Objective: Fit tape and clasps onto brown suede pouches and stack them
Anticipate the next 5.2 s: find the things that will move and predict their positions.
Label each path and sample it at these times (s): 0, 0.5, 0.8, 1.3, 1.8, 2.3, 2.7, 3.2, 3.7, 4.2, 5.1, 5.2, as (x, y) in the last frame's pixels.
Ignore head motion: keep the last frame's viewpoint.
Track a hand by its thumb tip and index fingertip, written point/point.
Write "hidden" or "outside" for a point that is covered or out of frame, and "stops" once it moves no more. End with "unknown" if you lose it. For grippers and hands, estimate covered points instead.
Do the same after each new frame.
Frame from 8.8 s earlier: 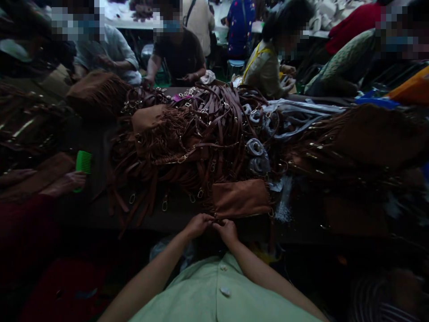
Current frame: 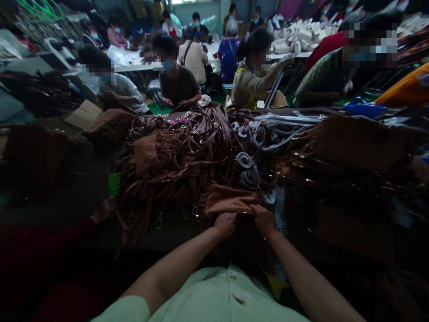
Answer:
brown fringed suede pouch: (231, 202) (231, 202) (231, 202) (229, 211) (229, 210) (231, 209) stops
right hand: (257, 214)/(249, 205) (256, 211)/(250, 208) (251, 213)/(245, 208) (243, 214)/(241, 214) (252, 212)/(249, 211) (251, 179)/(252, 181) (270, 168)/(270, 169) (249, 221)/(247, 225) (247, 221)/(245, 226) (246, 219)/(244, 221) (243, 214)/(242, 216) (244, 214)/(242, 216)

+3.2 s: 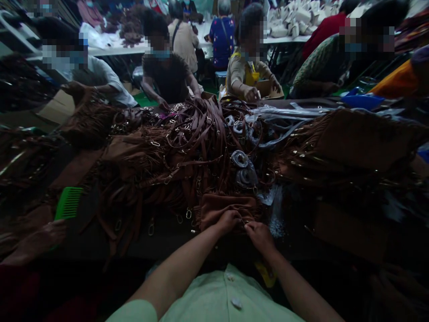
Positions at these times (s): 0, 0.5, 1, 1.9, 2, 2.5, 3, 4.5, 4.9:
coiled white-wrapped strap with clasp: (240, 159) (240, 159) (240, 159) (240, 159) (240, 159) (244, 162) (214, 211) (203, 215) (203, 215)
left hand: (241, 221)/(243, 220) (241, 221)/(242, 220) (241, 220)/(241, 220) (238, 215)/(237, 216) (238, 215)/(238, 217) (242, 157)/(244, 153) (211, 212)/(209, 203) (238, 213)/(239, 211) (240, 218)/(238, 216)
right hand: (246, 225)/(244, 229) (244, 224)/(243, 228) (243, 223)/(241, 223) (240, 217)/(239, 218) (241, 216)/(239, 218) (244, 220)/(242, 223) (244, 221)/(241, 221) (242, 216)/(239, 216) (240, 214)/(238, 215)

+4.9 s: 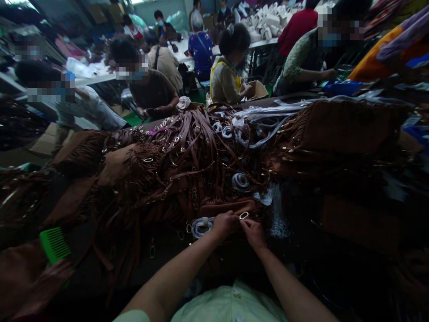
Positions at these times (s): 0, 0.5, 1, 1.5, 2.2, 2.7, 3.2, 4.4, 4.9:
coiled white-wrapped strap with clasp: (203, 227) (204, 227) (204, 228) (204, 228) (205, 228) (205, 227) (207, 227) (230, 270) (232, 284)
left hand: (240, 224)/(239, 223) (238, 219)/(239, 220) (240, 218)/(241, 219) (241, 219)/(243, 219) (240, 225)/(240, 219) (241, 227)/(241, 221) (244, 229)/(240, 223) (219, 240)/(216, 230) (216, 229)/(217, 230)
right hand: (241, 220)/(239, 222) (240, 222)/(239, 223) (248, 215)/(246, 215) (248, 211)/(247, 211) (243, 223)/(242, 223) (243, 225)/(241, 226) (243, 227)/(242, 230) (232, 256)/(220, 247) (231, 276)/(220, 266)

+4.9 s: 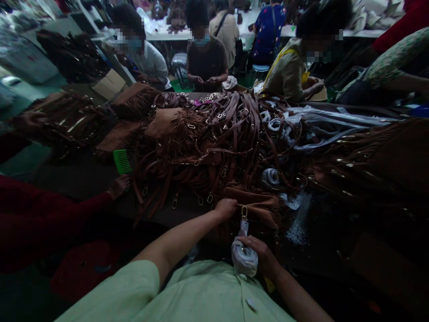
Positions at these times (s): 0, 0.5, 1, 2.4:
brown fringed suede pouch: (252, 206) (252, 206) (251, 207) (261, 208)
left hand: (237, 209)/(237, 210) (244, 215)/(243, 214) (225, 204)/(224, 204) (225, 217)/(219, 217)

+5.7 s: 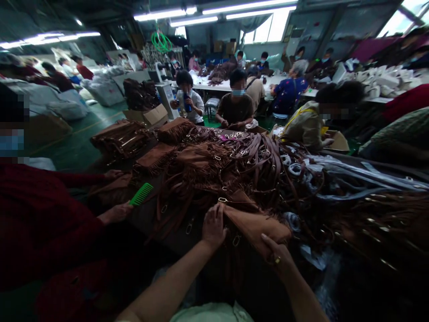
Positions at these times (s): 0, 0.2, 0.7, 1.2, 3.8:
brown fringed suede pouch: (256, 230) (274, 225) (262, 239) (265, 243) (259, 244)
left hand: (227, 227)/(225, 212) (243, 225)/(243, 225) unknown
right hand: (262, 233)/(259, 233) (287, 243)/(270, 237) (282, 274)/(278, 274) (287, 271)/(286, 279) (287, 261)/(280, 256)

